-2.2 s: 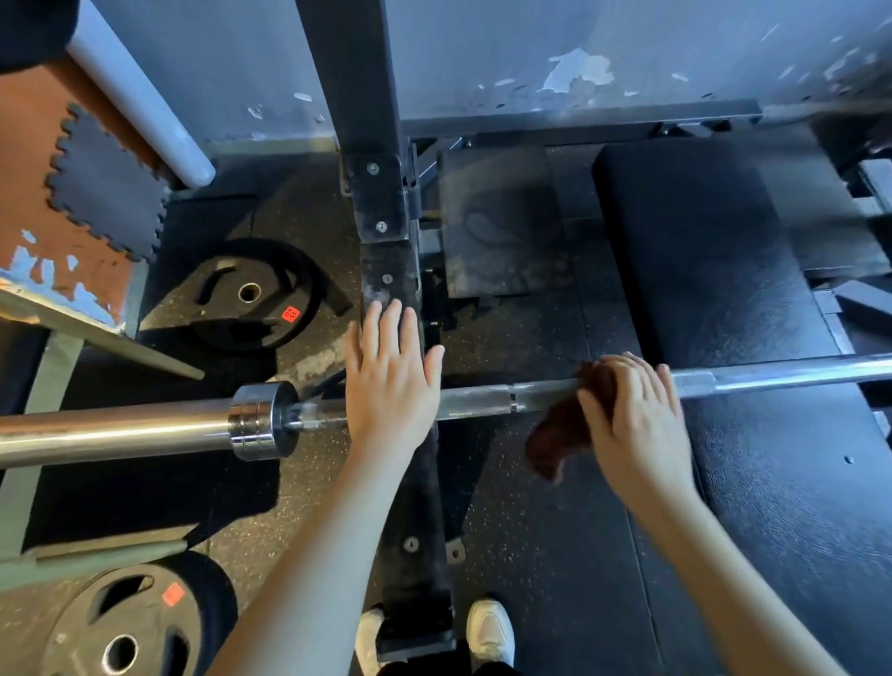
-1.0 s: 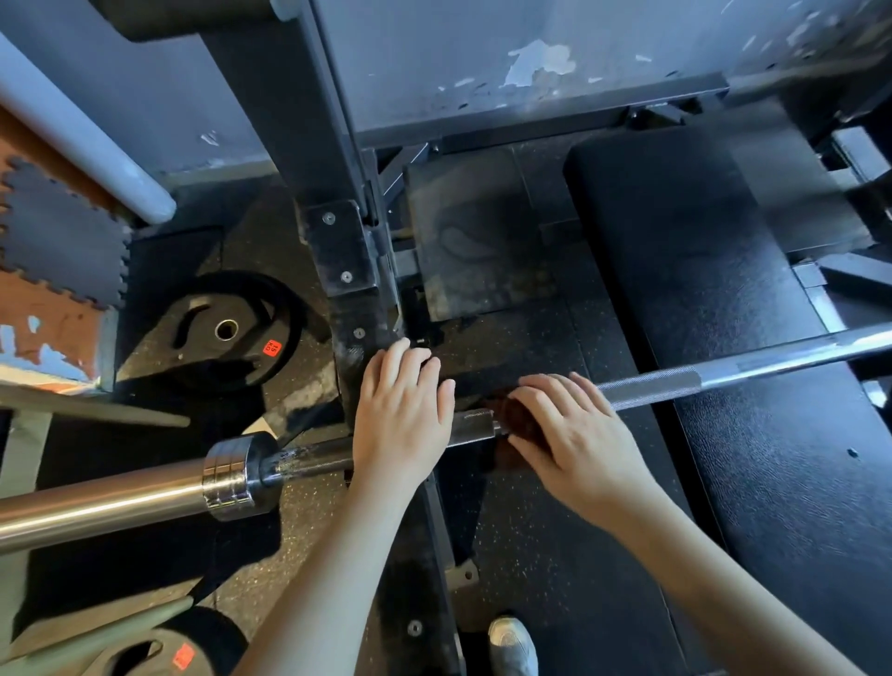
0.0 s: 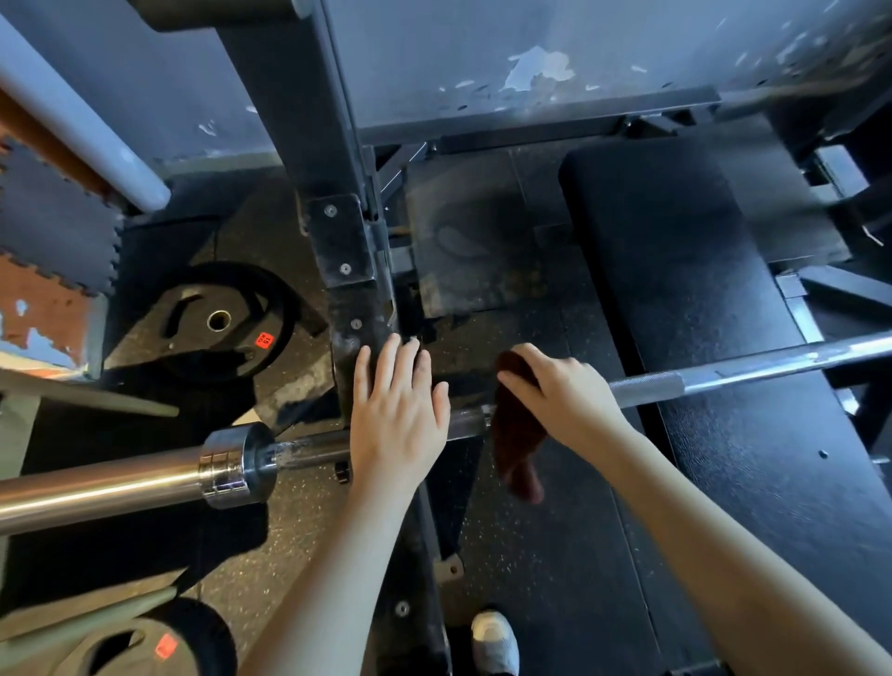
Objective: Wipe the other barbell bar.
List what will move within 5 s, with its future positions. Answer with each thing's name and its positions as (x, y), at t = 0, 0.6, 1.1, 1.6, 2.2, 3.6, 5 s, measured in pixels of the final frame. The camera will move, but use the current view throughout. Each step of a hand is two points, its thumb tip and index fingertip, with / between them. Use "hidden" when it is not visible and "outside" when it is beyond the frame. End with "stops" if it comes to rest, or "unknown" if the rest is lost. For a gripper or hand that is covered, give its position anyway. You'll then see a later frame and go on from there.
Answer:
dark brown cloth: (516, 425) (504, 433) (485, 403) (539, 405) (534, 444) (498, 403) (504, 403)
left hand: (437, 378)/(413, 358) (438, 365)/(409, 347) (439, 376)/(411, 356) (436, 372)/(410, 354) (441, 370)/(410, 354) (438, 376)/(419, 368) (462, 430)/(435, 424)
right hand: (499, 367)/(511, 351) (494, 396)/(501, 377) (473, 378)/(485, 364) (545, 369)/(557, 367) (499, 391)/(527, 350) (504, 374)/(516, 380) (482, 347)/(498, 365)

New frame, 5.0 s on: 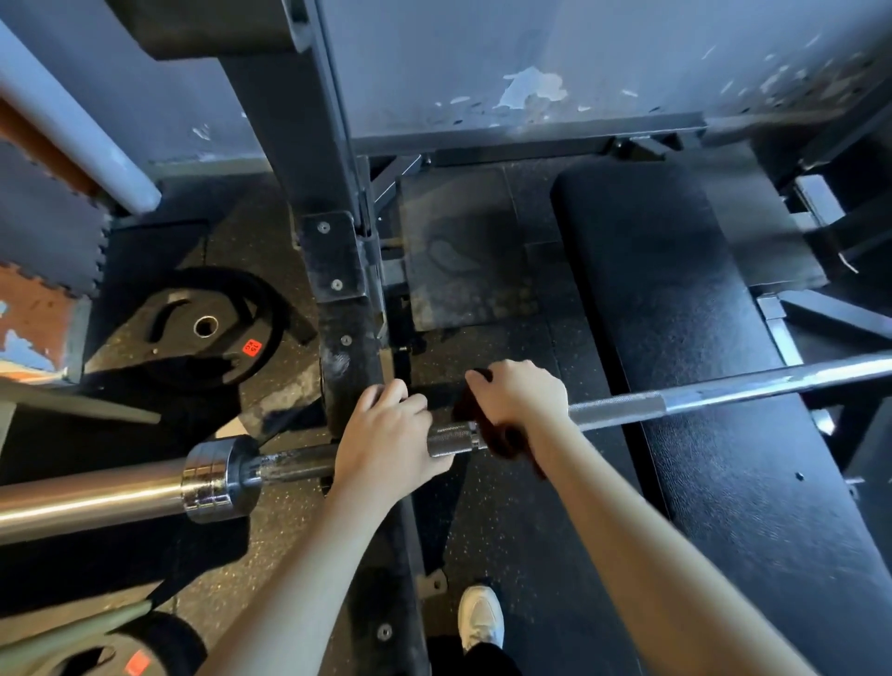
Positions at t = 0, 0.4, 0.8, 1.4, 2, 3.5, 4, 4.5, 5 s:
dark brown cloth: (491, 422) (490, 431) (500, 411) (510, 423) (485, 411) (475, 419) (492, 429) (593, 442) (627, 391)
steel barbell bar: (453, 440) (450, 438) (453, 441) (454, 441) (453, 439) (446, 439) (452, 437) (508, 425) (517, 427)
left hand: (449, 449)/(422, 443) (452, 442)/(422, 442) (446, 450)/(416, 449) (444, 455)/(418, 442) (443, 450)/(416, 440) (421, 404)/(414, 395) (422, 404)/(415, 400) (486, 387)/(469, 409) (482, 396)/(458, 429)
right hand: (470, 366)/(486, 384) (461, 369)/(478, 387) (486, 359)/(499, 373) (518, 413)/(520, 395) (489, 396)/(501, 395) (477, 444)/(479, 409) (511, 433)/(511, 411) (613, 379)/(623, 383) (633, 376)/(629, 376)

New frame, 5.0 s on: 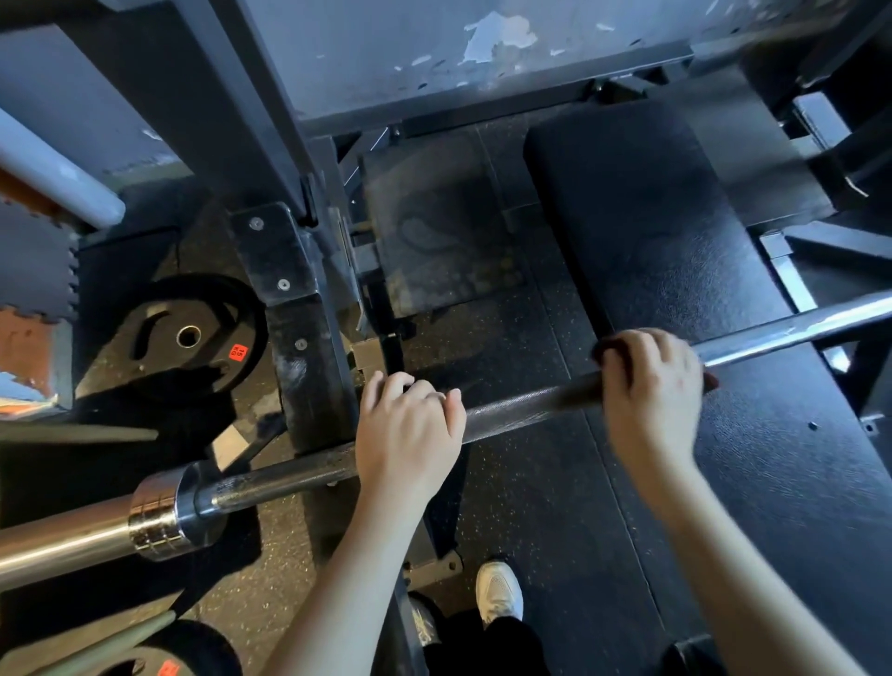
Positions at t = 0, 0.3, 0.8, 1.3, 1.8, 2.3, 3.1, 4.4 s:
dark brown cloth: (610, 365) (602, 428) (596, 387) (569, 426) (628, 438) (653, 404) (656, 432) (635, 475)
steel barbell bar: (495, 417) (499, 417) (513, 420) (519, 432) (534, 441) (558, 452) (561, 482) (574, 512)
left hand: (451, 389)/(434, 425) (455, 390)/(439, 425) (514, 448)/(472, 446) (512, 441)/(485, 423) (526, 457)/(491, 413) (531, 458)/(515, 442) (563, 511)/(525, 454) (543, 492)/(520, 500)
right hand: (615, 348)/(613, 347) (610, 353)/(613, 346) (593, 383)/(593, 372) (577, 409)/(577, 390) (631, 379)/(634, 380) (655, 394)/(651, 392) (662, 423)/(655, 417) (646, 478)/(638, 458)

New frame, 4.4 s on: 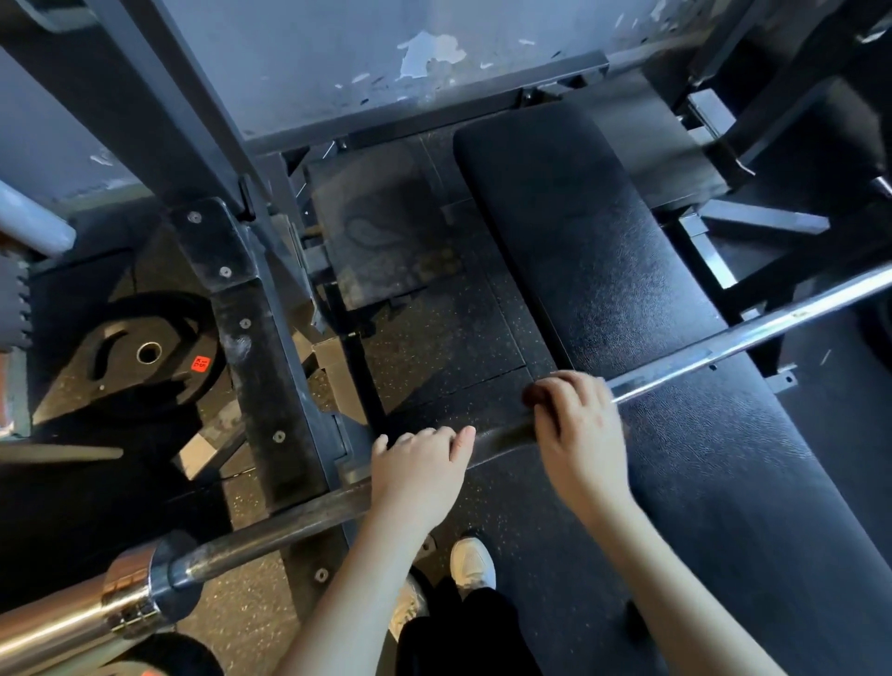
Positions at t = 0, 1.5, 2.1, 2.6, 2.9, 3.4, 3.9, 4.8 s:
dark brown cloth: (539, 401) (634, 423) (635, 383) (640, 418) (677, 400) (676, 442) (700, 454) (728, 454)
steel barbell bar: (495, 442) (566, 419) (573, 427) (590, 444) (619, 454) (635, 459) (651, 463) (671, 462)
left hand: (463, 424)/(453, 442) (526, 400)/(512, 420) (533, 407)/(518, 413) (574, 428)/(543, 431) (602, 430)/(568, 440) (615, 426)/(582, 410) (629, 437)/(587, 446) (637, 448)/(588, 466)
right hand: (545, 401)/(543, 389) (640, 386)/(631, 368) (638, 383)/(629, 372) (648, 406)/(638, 388) (685, 398)/(677, 388) (687, 438)/(679, 413) (719, 434)/(706, 406) (751, 415)/(738, 389)

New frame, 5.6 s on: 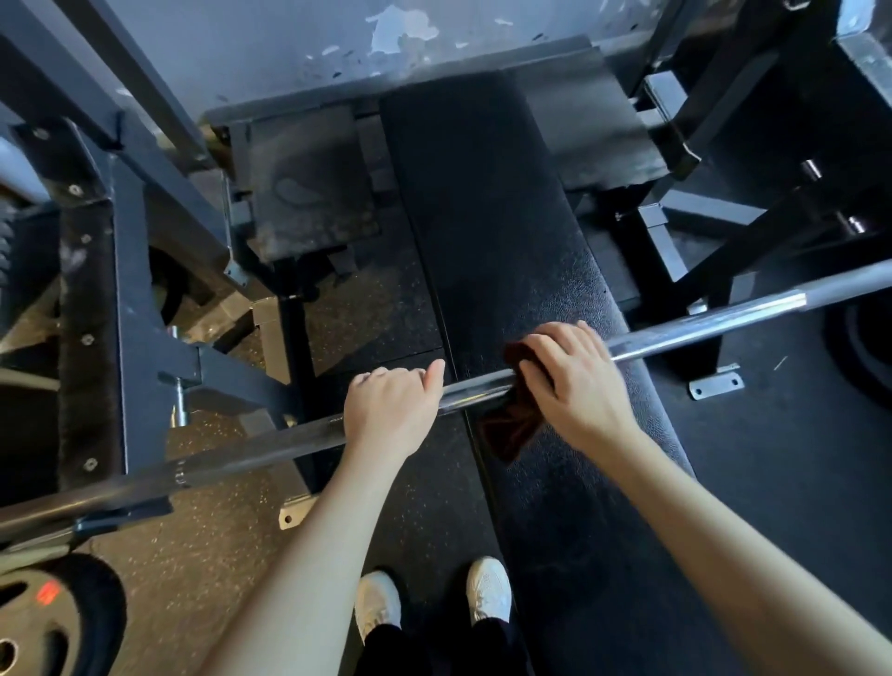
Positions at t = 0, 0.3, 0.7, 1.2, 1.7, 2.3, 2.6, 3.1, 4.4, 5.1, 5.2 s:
dark brown cloth: (516, 404) (539, 362) (545, 359) (554, 369) (577, 378) (631, 343) (621, 366) (710, 333) (728, 303) (650, 351) (649, 326)
steel barbell bar: (477, 390) (485, 388) (488, 389) (509, 380) (530, 378) (565, 366) (577, 362) (637, 341) (648, 341) (612, 353) (604, 354)
left hand: (423, 376)/(420, 363) (425, 368)/(417, 371) (433, 367)/(416, 387) (489, 367)/(476, 368) (500, 386)/(488, 383) (543, 379)/(510, 366) (553, 326)/(545, 339) (600, 356)/(583, 345) (601, 367)/(576, 359) (600, 364)/(585, 326) (584, 381)/(563, 313)
right hand: (527, 358)/(529, 349) (538, 355)/(538, 345) (548, 349)/(541, 350) (561, 353)/(551, 343) (587, 342)/(577, 332) (640, 312)/(636, 313) (630, 322)/(626, 314) (726, 280)/(717, 289) (735, 293)/(720, 292) (659, 323)/(647, 313) (664, 317)/(651, 312)

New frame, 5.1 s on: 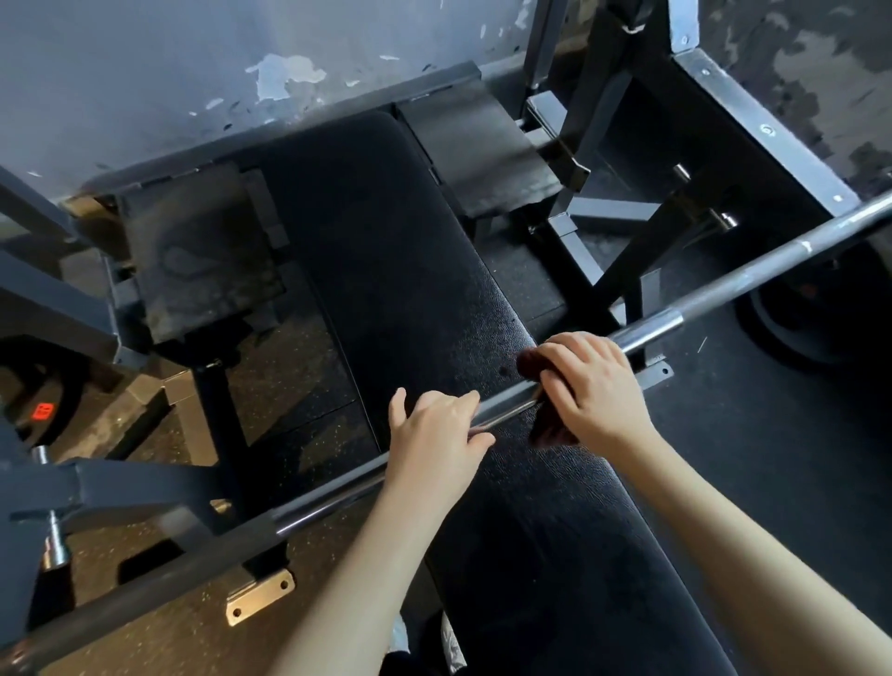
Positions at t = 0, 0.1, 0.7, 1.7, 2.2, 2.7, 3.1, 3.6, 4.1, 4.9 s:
dark brown cloth: (544, 394) (539, 369) (454, 421) (270, 511) (276, 515) (293, 510) (309, 500) (400, 453) (417, 444) (496, 403)
steel barbell bar: (505, 406) (494, 412) (408, 456) (400, 457) (406, 459) (415, 454) (428, 446) (502, 406) (521, 396) (473, 420)
left hand: (492, 421)/(476, 380) (477, 445)/(449, 373) (354, 507)/(320, 423) (272, 529)/(246, 500) (276, 527)/(264, 494) (277, 523)/(264, 476) (298, 531)/(263, 465) (346, 489)/(314, 455) (372, 470)/(341, 449) (434, 434)/(423, 428)
right hand: (545, 367)/(537, 354) (549, 360)/(540, 352) (463, 446)/(450, 394) (296, 521)/(266, 470) (288, 534)/(278, 475) (303, 525)/(293, 482) (315, 510)/(303, 466) (403, 458)/(392, 430) (418, 449)/(392, 408) (501, 407)/(475, 368)

